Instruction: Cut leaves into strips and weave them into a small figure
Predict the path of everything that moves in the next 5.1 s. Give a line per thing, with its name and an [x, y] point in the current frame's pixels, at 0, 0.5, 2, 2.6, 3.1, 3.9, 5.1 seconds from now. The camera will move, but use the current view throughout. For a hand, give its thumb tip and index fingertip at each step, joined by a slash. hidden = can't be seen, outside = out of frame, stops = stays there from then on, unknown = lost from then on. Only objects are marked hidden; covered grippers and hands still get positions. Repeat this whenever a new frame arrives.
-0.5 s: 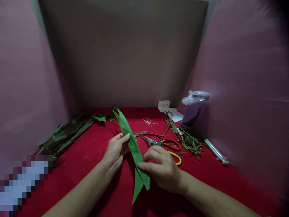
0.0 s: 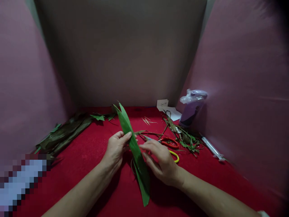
long green leaf strip: [136, 152] [137, 159] [146, 154] [143, 149] [149, 140] [144, 152] [126, 138]
long green leaf strip: [135, 156] [137, 163] [142, 154] [139, 153] [140, 157] [142, 162] [126, 140]
left hand: [134, 134]/[131, 135] [135, 133]/[130, 138] [134, 135]/[130, 137] [131, 133]/[128, 135] [133, 133]/[129, 134] [131, 130]/[131, 133] [119, 126]/[117, 124]
right hand: [146, 155]/[138, 149] [133, 145]/[132, 139] [140, 139]/[140, 143] [141, 138]/[140, 141] [147, 130]/[146, 133] [138, 141]/[139, 142] [134, 156]/[138, 158]

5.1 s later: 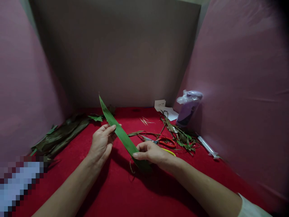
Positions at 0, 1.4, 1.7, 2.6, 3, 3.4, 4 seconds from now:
long green leaf strip: [124, 139] [119, 134] [119, 134] [120, 133] [134, 132] [133, 134] [122, 139]
long green leaf strip: [124, 140] [119, 135] [119, 135] [116, 131] [116, 124] [127, 133] [122, 140]
left hand: [117, 126]/[115, 125] [111, 125]/[108, 121] [110, 124]/[107, 121] [111, 124]/[112, 123] [111, 122]/[113, 122] [123, 133]/[126, 133] [123, 131]/[123, 126]
right hand: [132, 156]/[137, 158] [135, 157]/[139, 158] [136, 159]/[136, 158] [136, 153]/[139, 153] [138, 144]/[139, 144] [136, 144]/[138, 145] [130, 157]/[132, 158]

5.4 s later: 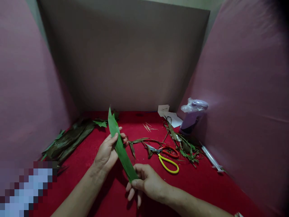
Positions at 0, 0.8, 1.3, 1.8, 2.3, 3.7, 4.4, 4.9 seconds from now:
long green leaf strip: [121, 149] [120, 149] [118, 148] [118, 145] [131, 147] [120, 147] stops
long green leaf strip: [121, 150] [120, 149] [118, 148] [117, 146] [127, 145] [119, 147] stops
left hand: [120, 134]/[122, 128] [113, 133]/[119, 131] [113, 133]/[114, 131] [111, 131]/[114, 129] [123, 137]/[128, 138] [115, 135]/[116, 134] [112, 133]/[112, 131] [116, 135]/[117, 133]
right hand: [129, 185]/[130, 176] [127, 190]/[129, 178] [129, 183]/[128, 178] [131, 174]/[133, 175] [137, 163]/[138, 165] [133, 175]/[132, 174] [133, 178]/[127, 177] [135, 183]/[125, 183]

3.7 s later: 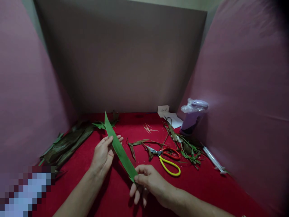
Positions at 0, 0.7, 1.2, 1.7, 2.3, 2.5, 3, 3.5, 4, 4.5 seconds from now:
long green leaf strip: [119, 149] [118, 150] [120, 150] [122, 156] [126, 157] [126, 157] [130, 159] [137, 162] [139, 162] [139, 163]
long green leaf strip: [119, 150] [117, 150] [119, 150] [121, 156] [126, 157] [126, 158] [130, 160] [137, 162] [139, 162] [139, 163]
left hand: [114, 138]/[115, 136] [111, 136]/[112, 134] [116, 138]/[116, 136] [117, 138]/[118, 137] [122, 137]/[123, 139] [121, 136]/[121, 138] [128, 141]/[129, 142] [138, 149]/[141, 149] [140, 151]/[142, 152] [141, 153]/[143, 155]
right hand: [134, 179]/[132, 178] [134, 182]/[127, 181] [135, 187]/[125, 188] [135, 190]/[126, 190] [136, 179]/[134, 180] [137, 180]/[136, 180] [137, 180]/[136, 181] [136, 146]/[137, 145] [140, 142]/[141, 141] [141, 143]/[143, 135]

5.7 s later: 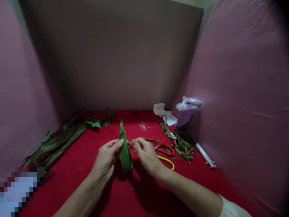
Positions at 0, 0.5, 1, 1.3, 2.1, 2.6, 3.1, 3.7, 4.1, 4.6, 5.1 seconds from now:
long green leaf strip: [126, 154] [129, 159] [123, 153] [119, 149] [119, 154] [121, 158] [121, 162] [120, 164] [120, 165] [120, 163] [116, 151]
long green leaf strip: [126, 154] [129, 159] [123, 153] [119, 149] [119, 154] [121, 158] [121, 162] [120, 164] [120, 165] [120, 163] [116, 151]
scissors with red and yellow handles: [163, 154] [163, 154] [159, 154] [158, 153] [179, 151] [157, 155] [152, 160] [152, 163] [152, 161] [163, 145] [156, 158]
left hand: [126, 141]/[126, 142] [129, 144]/[130, 143] [124, 140]/[123, 139] [120, 138]/[118, 136] [121, 139]/[119, 139] [126, 143]/[126, 144] [129, 148]/[128, 149] [131, 150]/[130, 151] [131, 150]/[129, 152] [124, 144]/[122, 145] [113, 136]/[113, 135]
right hand: [132, 141]/[130, 147] [128, 150]/[128, 155] [162, 142]/[159, 146] [167, 156]/[166, 157] [176, 150]/[167, 140] [156, 167]/[150, 149] [145, 174]/[144, 150] [143, 174]/[144, 157] [144, 164]/[148, 162] [160, 144]/[159, 141] [150, 164]/[150, 149]

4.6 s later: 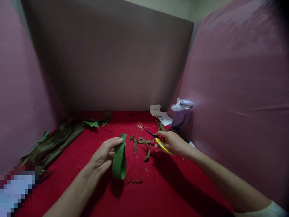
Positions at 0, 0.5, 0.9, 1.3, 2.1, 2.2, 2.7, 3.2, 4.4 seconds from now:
long green leaf strip: [120, 159] [116, 148] [113, 139] [105, 136] [94, 147] [95, 150] [105, 157] [109, 161] [113, 158]
long green leaf strip: [120, 159] [116, 148] [113, 139] [105, 136] [94, 147] [95, 150] [105, 157] [109, 161] [113, 158]
scissors with red and yellow handles: [159, 141] [153, 151] [147, 162] [128, 183] [115, 199] [116, 199] [117, 206] [123, 207] [149, 144]
left hand: [124, 141]/[121, 142] [112, 135]/[112, 134] [105, 130]/[105, 131] [96, 126]/[95, 125] [78, 138]/[79, 135] [82, 139]/[83, 137] [97, 149]/[99, 145] [99, 155]/[98, 152] [98, 146]/[95, 144]
right hand: [156, 142]/[155, 139] [147, 158]/[147, 145] [146, 152]/[136, 158] [133, 192]/[118, 183] outside/[105, 194] outside/[106, 193] outside/[106, 191] outside/[112, 190] [151, 147]/[148, 141]

